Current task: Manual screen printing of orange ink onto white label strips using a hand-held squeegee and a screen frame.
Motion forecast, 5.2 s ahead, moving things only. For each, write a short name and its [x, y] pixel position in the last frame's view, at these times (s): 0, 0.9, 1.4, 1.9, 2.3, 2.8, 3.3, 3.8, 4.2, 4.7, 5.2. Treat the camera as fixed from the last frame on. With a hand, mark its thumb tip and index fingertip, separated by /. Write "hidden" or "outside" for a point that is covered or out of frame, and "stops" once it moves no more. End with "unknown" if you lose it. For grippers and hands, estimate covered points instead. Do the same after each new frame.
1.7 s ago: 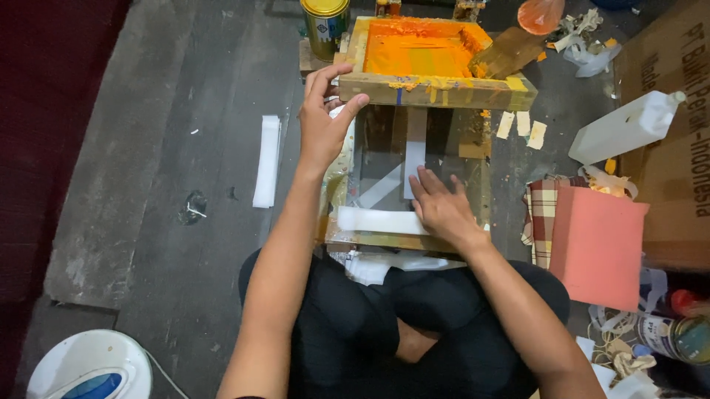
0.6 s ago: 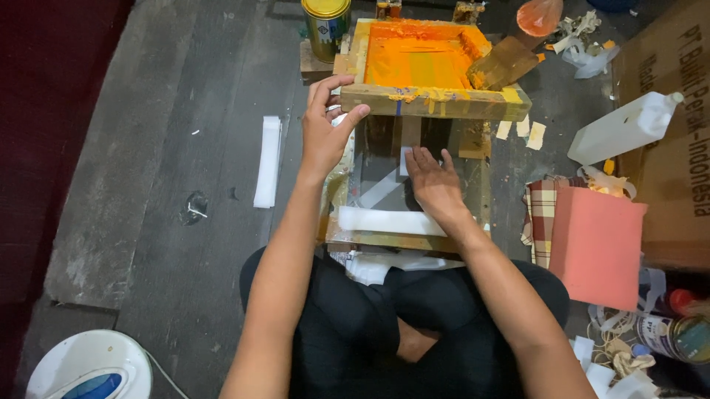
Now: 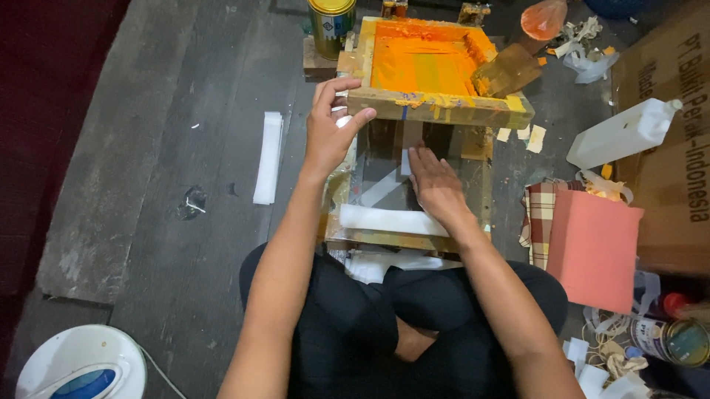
wooden screen frame with orange ink: [430, 69] [423, 112] [428, 112] [422, 107] [419, 103] [421, 107] stops
wooden squeegee: [507, 71] [507, 71] [507, 71] [468, 135] [422, 80] [427, 107] [455, 157] [459, 157] [449, 127] [433, 84] [436, 135]
left hand: [376, 110]/[358, 82] [365, 188]/[359, 140] [370, 187]/[365, 148] [370, 153]/[355, 137] [365, 153]/[351, 134] [364, 155]/[353, 136] [370, 154]/[363, 128] stops
right hand: [412, 175]/[411, 150] [493, 196]/[493, 193] [482, 173]/[503, 159] [466, 143]/[476, 149] [431, 99]/[426, 85] [429, 122]/[419, 111] [433, 169]/[422, 157] [435, 170]/[426, 158] [437, 147]/[432, 136] [430, 102]/[424, 91] [432, 150]/[420, 134]

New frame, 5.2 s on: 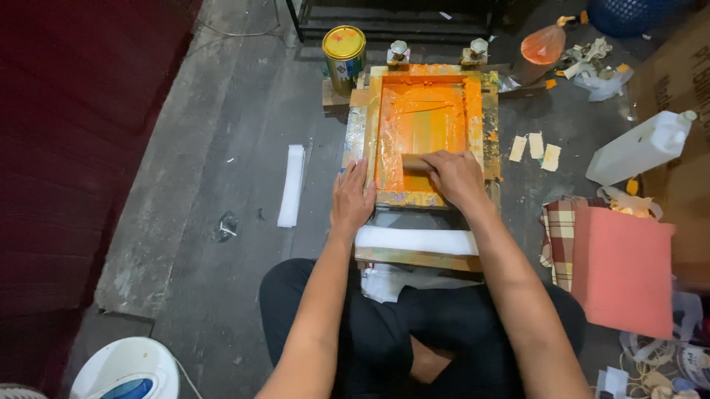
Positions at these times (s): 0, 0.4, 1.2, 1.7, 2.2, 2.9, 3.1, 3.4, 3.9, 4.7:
wooden squeegee: [424, 163] [427, 188] [424, 156] [423, 117] [423, 144] [430, 188] [431, 187] [430, 187] [424, 133] [420, 158]
right hand: [435, 173]/[423, 158] [441, 195]/[428, 183] [439, 168]/[427, 151] [429, 124]/[420, 111] [430, 154]/[418, 141] [441, 195]/[433, 191] [441, 195]/[432, 192] [444, 196]/[432, 183] [439, 145]/[430, 130] [432, 169]/[422, 154]

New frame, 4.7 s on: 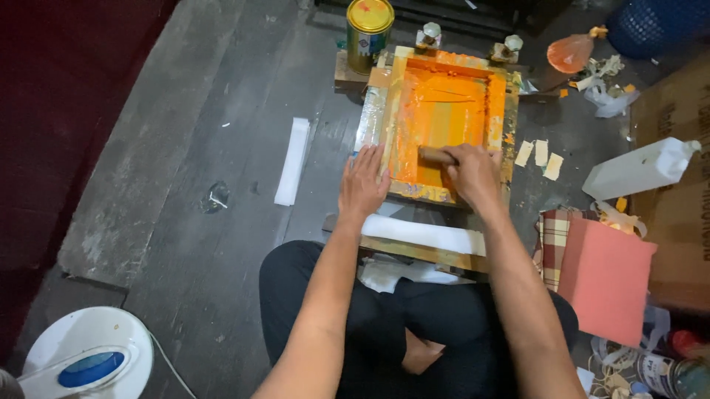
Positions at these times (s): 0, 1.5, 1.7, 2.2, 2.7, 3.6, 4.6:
wooden squeegee: [439, 156] [452, 160] [447, 133] [444, 134] [440, 188] [440, 190] [443, 117]
right hand: [449, 169]/[441, 153] [459, 173]/[453, 158] [455, 143]/[450, 128] [451, 146]/[447, 129] [450, 196]/[440, 182] [448, 200]/[441, 185] [452, 129]/[445, 112]

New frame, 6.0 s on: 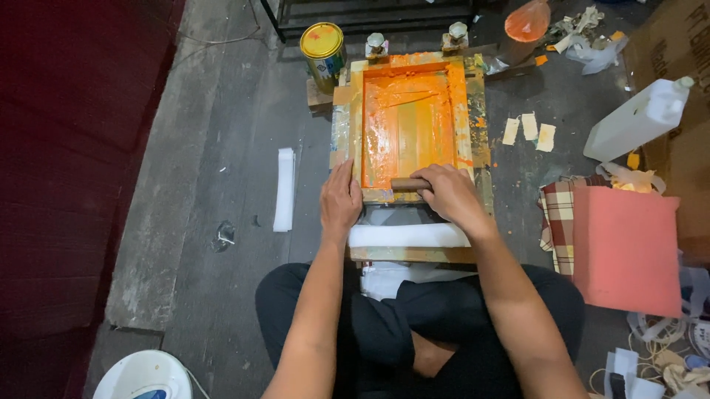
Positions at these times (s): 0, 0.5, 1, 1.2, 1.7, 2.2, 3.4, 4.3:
wooden squeegee: [412, 184] [412, 171] [406, 106] [408, 114] [412, 164] [413, 186] [410, 150] [407, 147]
right hand: [424, 192]/[414, 178] [420, 181]/[412, 168] [418, 115]/[407, 100] [419, 124]/[408, 109] [424, 174]/[412, 159] [423, 194]/[413, 180] [422, 162]/[413, 147] [417, 160]/[408, 143]

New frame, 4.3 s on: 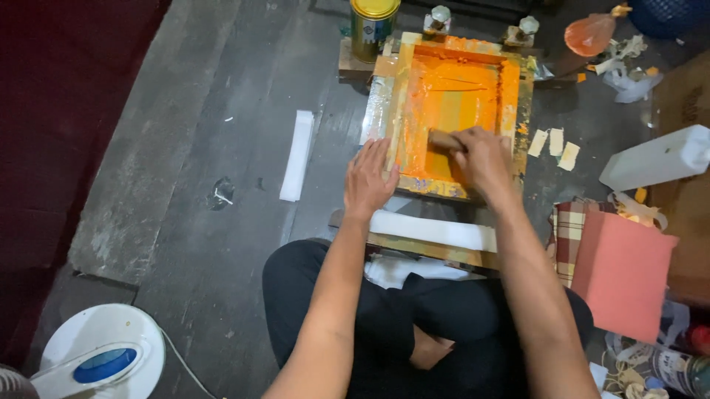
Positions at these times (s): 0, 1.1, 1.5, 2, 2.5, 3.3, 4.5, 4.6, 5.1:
wooden squeegee: [449, 141] [453, 181] [450, 179] [459, 102] [449, 134] [450, 179] [460, 100] [455, 94] [448, 129]
right hand: [457, 156]/[450, 137] [460, 194]/[452, 175] [462, 192]/[452, 175] [467, 115]/[462, 97] [456, 148]/[451, 129] [459, 192]/[451, 175] [467, 110]/[463, 96] [462, 103]/[458, 88] [453, 143]/[448, 126]

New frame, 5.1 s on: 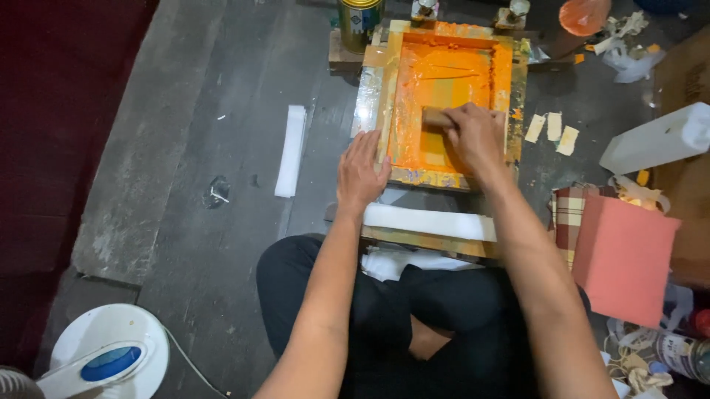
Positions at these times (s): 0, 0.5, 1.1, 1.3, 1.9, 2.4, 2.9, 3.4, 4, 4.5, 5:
wooden screen frame with orange ink: [446, 105] [444, 108] [443, 109] [444, 109] [443, 112] [442, 114] [444, 110] [445, 110] [456, 106] [471, 82] [474, 76]
wooden squeegee: [443, 119] [443, 168] [445, 176] [448, 175] [519, 148] [521, 155] [541, 165] stops
left hand: [390, 157]/[380, 130] [389, 157]/[379, 130] [388, 159]/[379, 131] [388, 160]/[379, 132] [387, 161]/[378, 135] [387, 163]/[377, 137] [395, 178]/[384, 150] [388, 181]/[388, 162] [393, 168]/[391, 148] [405, 125]/[400, 101] [403, 112]/[403, 90]
right hand: [448, 132]/[442, 115] [448, 176]/[439, 159] [450, 185]/[441, 166] [449, 182]/[440, 167] [496, 149]/[513, 138] [490, 155]/[512, 147] [494, 174]/[536, 165] [512, 177]/[529, 174] [555, 194]/[552, 189] [442, 192]/[450, 184] [425, 172]/[433, 154]

